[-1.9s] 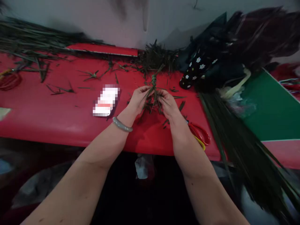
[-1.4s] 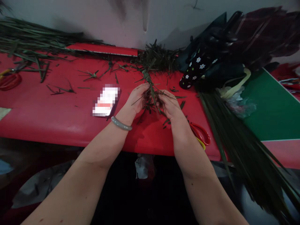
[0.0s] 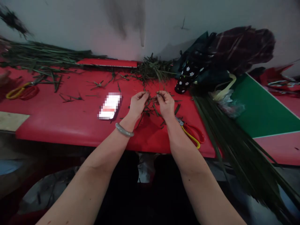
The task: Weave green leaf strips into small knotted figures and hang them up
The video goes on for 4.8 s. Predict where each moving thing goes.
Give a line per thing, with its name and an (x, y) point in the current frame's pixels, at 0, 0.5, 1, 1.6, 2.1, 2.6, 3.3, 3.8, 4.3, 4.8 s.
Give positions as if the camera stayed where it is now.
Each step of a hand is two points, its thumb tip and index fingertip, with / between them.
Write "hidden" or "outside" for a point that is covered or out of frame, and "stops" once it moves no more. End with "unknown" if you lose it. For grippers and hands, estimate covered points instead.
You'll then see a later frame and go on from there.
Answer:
woven green leaf figure with long stem: (147, 89) (148, 112) (153, 117) (145, 120) (150, 120) (148, 119) (149, 119) (148, 118) (146, 120) (167, 125)
left hand: (148, 94)/(150, 96) (149, 132)/(151, 125) (147, 135)/(150, 131) (146, 139)/(148, 131) (145, 140)/(147, 131) (144, 140)/(146, 131) (150, 138)/(152, 134) (149, 138)/(151, 137) (151, 140)/(153, 136) (152, 140)/(154, 137)
right hand: (157, 94)/(157, 93) (152, 128)/(150, 124) (149, 133)/(149, 131) (148, 133)/(148, 131) (148, 133)/(147, 131) (148, 134)/(146, 132) (155, 133)/(154, 128) (152, 138)/(150, 134) (151, 138)/(151, 132) (161, 134)/(161, 126)

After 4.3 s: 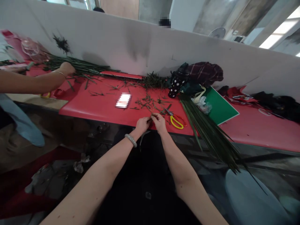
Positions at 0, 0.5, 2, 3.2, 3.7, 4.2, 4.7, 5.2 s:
woven green leaf figure with long stem: (149, 106) (162, 100) (152, 104) (164, 106) (154, 100) (159, 102) (150, 101) (151, 105)
right hand: (152, 116)/(152, 115) (159, 103)/(159, 102) (153, 116)/(150, 114) (152, 119)/(151, 116) stops

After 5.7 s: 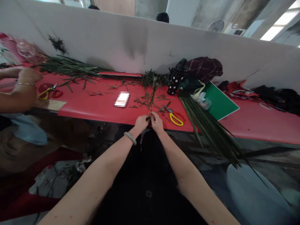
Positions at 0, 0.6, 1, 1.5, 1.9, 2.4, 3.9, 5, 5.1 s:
woven green leaf figure with long stem: (153, 97) (146, 101) (148, 103) (156, 96) (146, 97) (153, 94) (145, 97) (146, 98) (149, 96)
left hand: (149, 119)/(151, 118) (149, 119)/(150, 118) (149, 119)/(151, 117) (149, 118)/(151, 117) (144, 113)/(146, 111) (144, 113)/(146, 112) (146, 105)/(147, 106) stops
right hand: (152, 117)/(150, 113) (152, 117)/(149, 114) (152, 117)/(150, 112) (152, 116)/(150, 112) (147, 111)/(145, 107) (148, 112)/(145, 108) stops

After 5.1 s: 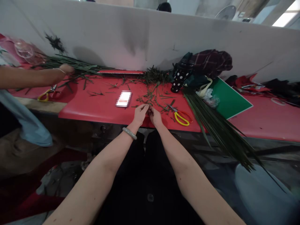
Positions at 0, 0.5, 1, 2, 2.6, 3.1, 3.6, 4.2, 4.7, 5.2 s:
woven green leaf figure with long stem: (153, 95) (143, 100) (148, 99) (149, 98) (152, 99) (150, 99) (150, 99) (149, 97) (150, 98) (152, 99)
left hand: (148, 105)/(150, 107) (148, 110)/(151, 109) (148, 109)/(150, 109) (147, 112)/(149, 114) stops

